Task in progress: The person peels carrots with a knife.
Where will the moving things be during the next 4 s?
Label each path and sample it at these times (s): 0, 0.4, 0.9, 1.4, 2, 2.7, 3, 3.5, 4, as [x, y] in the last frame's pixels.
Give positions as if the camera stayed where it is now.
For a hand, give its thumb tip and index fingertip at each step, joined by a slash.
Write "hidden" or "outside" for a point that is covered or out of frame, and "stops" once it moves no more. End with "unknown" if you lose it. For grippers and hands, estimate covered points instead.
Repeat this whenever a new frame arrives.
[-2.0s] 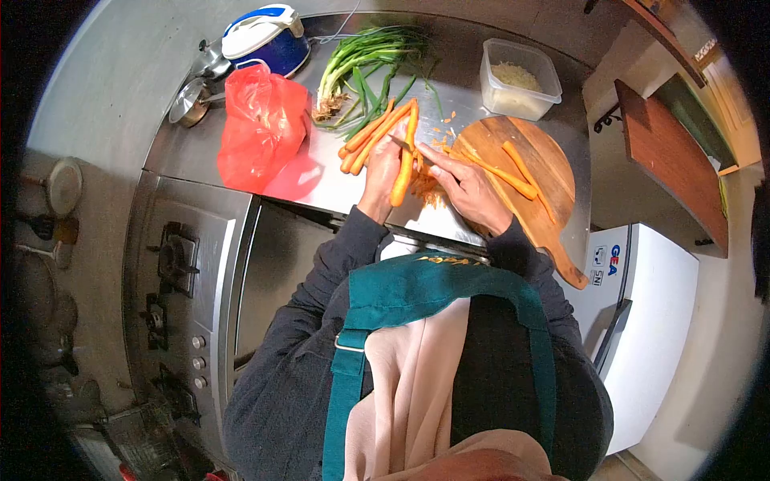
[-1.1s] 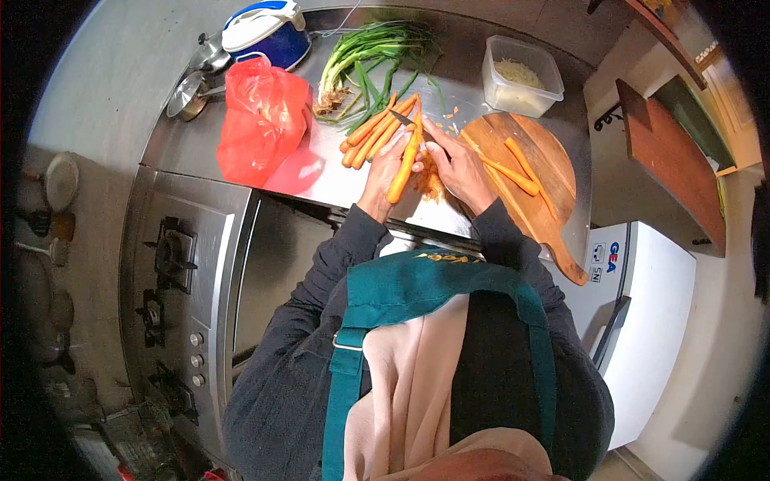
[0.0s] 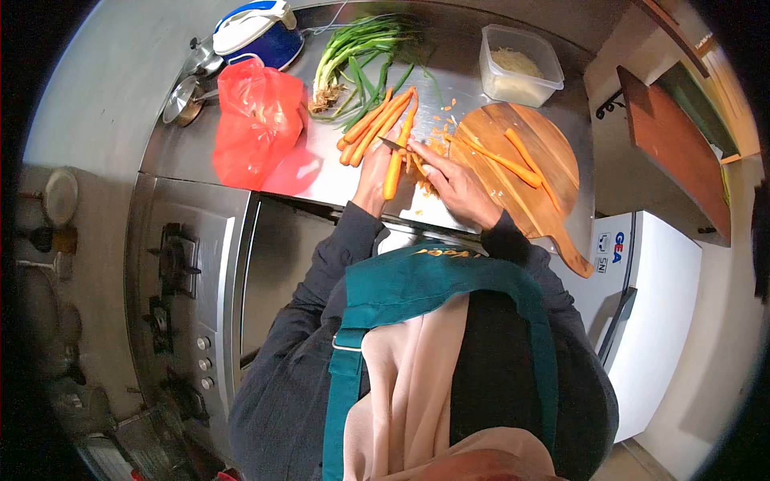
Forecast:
carrot: [399, 150] [409, 151] [407, 152] [421, 158] [415, 155] [415, 162] [414, 164] [417, 170] [408, 159]
small kitchen knife: [403, 150] [416, 133] [422, 139] [431, 130] [425, 132] [423, 130] [415, 133] [426, 118] [410, 157]
left hand: [395, 126]/[409, 129] [405, 123]/[418, 122] [406, 131]/[418, 131] [416, 131]/[427, 128] [410, 127]/[422, 120] [412, 136]/[422, 132] [410, 136]/[419, 125] [416, 141]/[427, 139] [405, 131]/[417, 127]
right hand: [429, 172]/[415, 141] [439, 156]/[427, 127] [443, 160]/[429, 133] [448, 154]/[440, 123] [446, 155]/[433, 124] [445, 147]/[440, 112] [430, 148]/[431, 115] [440, 135]/[440, 126] [434, 177]/[422, 148]

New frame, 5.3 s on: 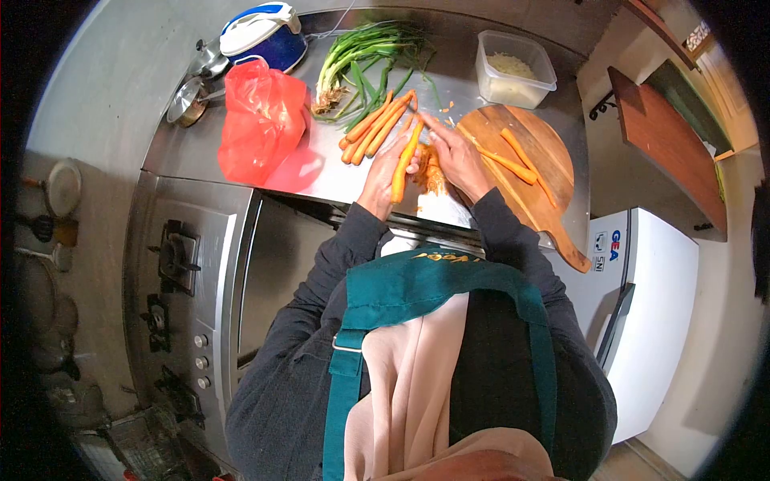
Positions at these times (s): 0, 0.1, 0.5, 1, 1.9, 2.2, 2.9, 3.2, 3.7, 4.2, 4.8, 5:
carrot: [407, 156] [409, 160] [400, 150] [405, 154] [395, 142] [389, 139] [398, 139] [403, 145] [404, 158] [406, 159] [410, 162] [404, 150]
small kitchen knife: [423, 123] [430, 114] [410, 149] [416, 138] [454, 154] [443, 154] [397, 141] [401, 134] [420, 127] [418, 136] [436, 125] [411, 149]
left hand: [404, 133]/[416, 132] [409, 135]/[420, 139] [397, 121]/[409, 123] [402, 130]/[414, 134] [378, 125]/[404, 131] [373, 111]/[387, 106] [394, 98]/[407, 96] [402, 107]/[416, 106] [405, 123]/[414, 130] [410, 130]/[418, 140] [417, 132]/[429, 141] [405, 118]/[417, 123]
right hand: [435, 137]/[427, 115] [441, 129]/[435, 108] [431, 168]/[418, 144] [436, 157]/[424, 132] [436, 146]/[440, 159] [434, 152]/[429, 157] [418, 163]/[405, 140] [421, 157]/[409, 131] [430, 143]/[422, 118] [425, 150]/[432, 128] [443, 142]/[441, 128] [431, 165]/[424, 139]

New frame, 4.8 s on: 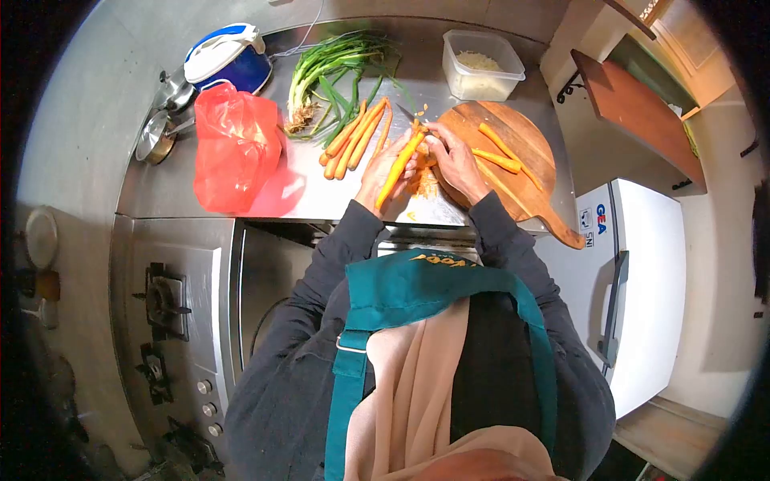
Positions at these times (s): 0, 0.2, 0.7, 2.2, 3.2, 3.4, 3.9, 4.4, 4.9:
carrot: [399, 166] [390, 156] [401, 148] [391, 159] [392, 148] [394, 150] [397, 156] [390, 153] [390, 162]
small kitchen knife: [421, 125] [401, 151] [408, 134] [403, 126] [400, 145] [402, 141] [406, 128] [396, 131] [395, 127]
left hand: [403, 135]/[416, 143] [388, 123]/[400, 127] [393, 108]/[408, 109] [392, 122]/[405, 125] [389, 110]/[398, 113] [391, 110]/[401, 112] [393, 119]/[403, 124] [386, 116]/[396, 126] [390, 131]/[398, 131]
right hand: [431, 141]/[426, 127] [424, 165]/[413, 140] [425, 157]/[414, 132] [421, 145]/[408, 122] [420, 167]/[407, 145] [423, 158]/[411, 135] [423, 146]/[413, 124] [412, 146]/[405, 117] [409, 139]/[407, 118]

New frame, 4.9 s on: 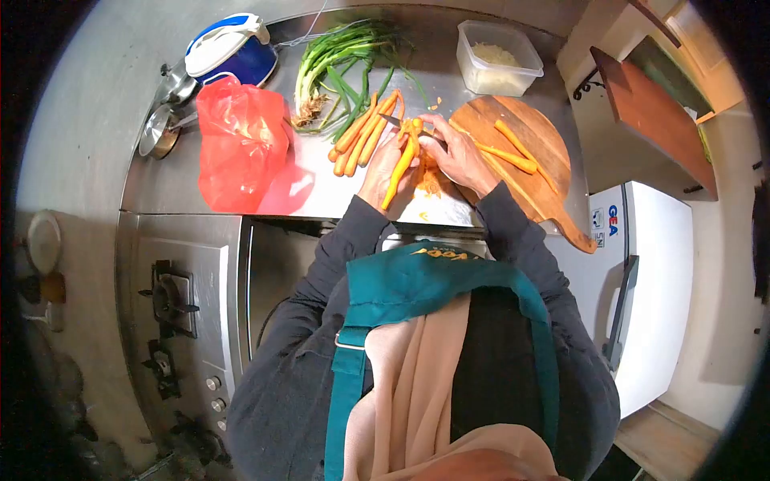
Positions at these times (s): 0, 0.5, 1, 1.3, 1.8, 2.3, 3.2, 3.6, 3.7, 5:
carrot: [403, 162] [405, 154] [414, 138] [418, 148] [424, 156] [423, 143] [738, 132] [734, 285] [731, 293] [512, 112]
small kitchen knife: [409, 127] [428, 128] [424, 141] [427, 144] [451, 134] [435, 118] [436, 134] [501, 159] [517, 165] [573, 143]
left hand: [404, 130]/[411, 130] [405, 120]/[418, 127] [400, 105]/[411, 107] [407, 113]/[414, 114] [414, 122]/[424, 122] [419, 113]/[430, 122] unknown
right hand: [424, 141]/[422, 117] [444, 141]/[436, 121] [447, 162]/[432, 139] [452, 158]/[435, 138] [460, 143]/[441, 127] [455, 132]/[437, 113] [445, 140]/[442, 140] [519, 176]/[509, 175] [533, 180]/[520, 178] [582, 153]/[563, 144]

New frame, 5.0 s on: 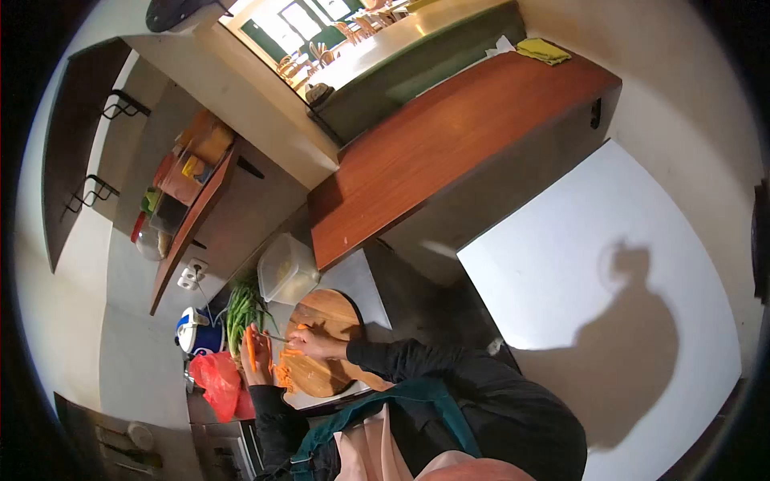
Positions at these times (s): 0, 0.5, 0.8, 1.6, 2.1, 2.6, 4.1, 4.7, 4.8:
carrot: [250, 349] [248, 368] [234, 381] [239, 393] [238, 395] [245, 400] [251, 391] [247, 384] [244, 386]
small kitchen knife: [284, 340] [251, 365] [243, 381] [229, 397] [229, 390] [230, 390] [245, 387] [234, 388] [233, 394]
left hand: [245, 332]/[248, 328] [233, 349]/[242, 348] [219, 365]/[227, 363] [221, 378]/[229, 376] [224, 379]/[231, 378] [233, 385]/[239, 383] [239, 375]/[246, 375] [231, 369]/[237, 364] [228, 371]/[235, 367]
right hand: [288, 345]/[288, 341] [265, 372]/[255, 364] [250, 386]/[245, 377] [239, 403]/[227, 395] [239, 396]/[228, 388] [237, 394]/[226, 383] [250, 391]/[244, 383] [243, 394]/[233, 386] [242, 399]/[233, 391]

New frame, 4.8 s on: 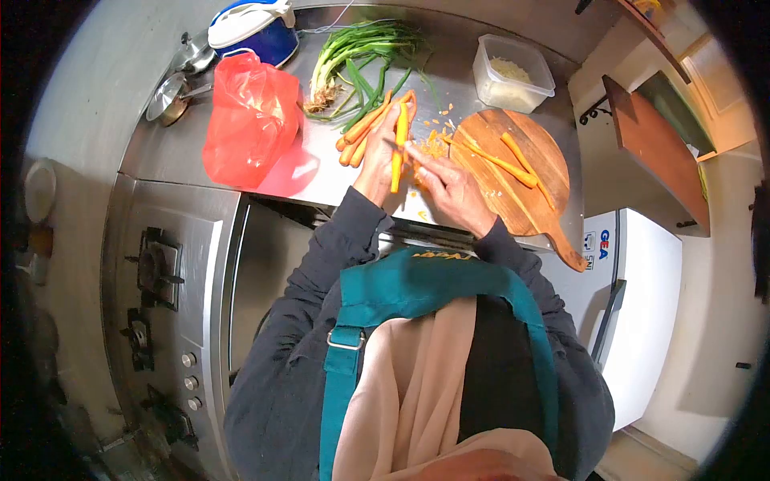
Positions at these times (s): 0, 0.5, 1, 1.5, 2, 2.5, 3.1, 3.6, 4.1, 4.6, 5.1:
carrot: [398, 147] [404, 148] [411, 152] [409, 157] [415, 161] [401, 154] [407, 154] [405, 158] [405, 159] hidden hidden
small kitchen knife: [404, 152] [412, 145] [425, 134] [429, 124] [437, 112] [407, 161] [415, 145] [417, 134] [433, 129] [406, 151] [406, 149]
left hand: [395, 106]/[406, 109] [401, 106]/[411, 107] [410, 107]/[426, 108] [406, 112]/[421, 117] [420, 120]/[433, 128] [396, 114]/[407, 120] [400, 111]/[409, 108] [401, 116]/[414, 121] [400, 120]/[416, 128] unknown
right hand: [425, 171]/[413, 148] [432, 167]/[419, 140] [442, 152]/[433, 125] [444, 135]/[433, 111] [448, 126]/[438, 103] [428, 182]/[416, 155] [435, 165]/[420, 141] [435, 154]/[423, 129] [444, 138]/[434, 115] [426, 175]/[414, 148] [425, 167]/[412, 145]

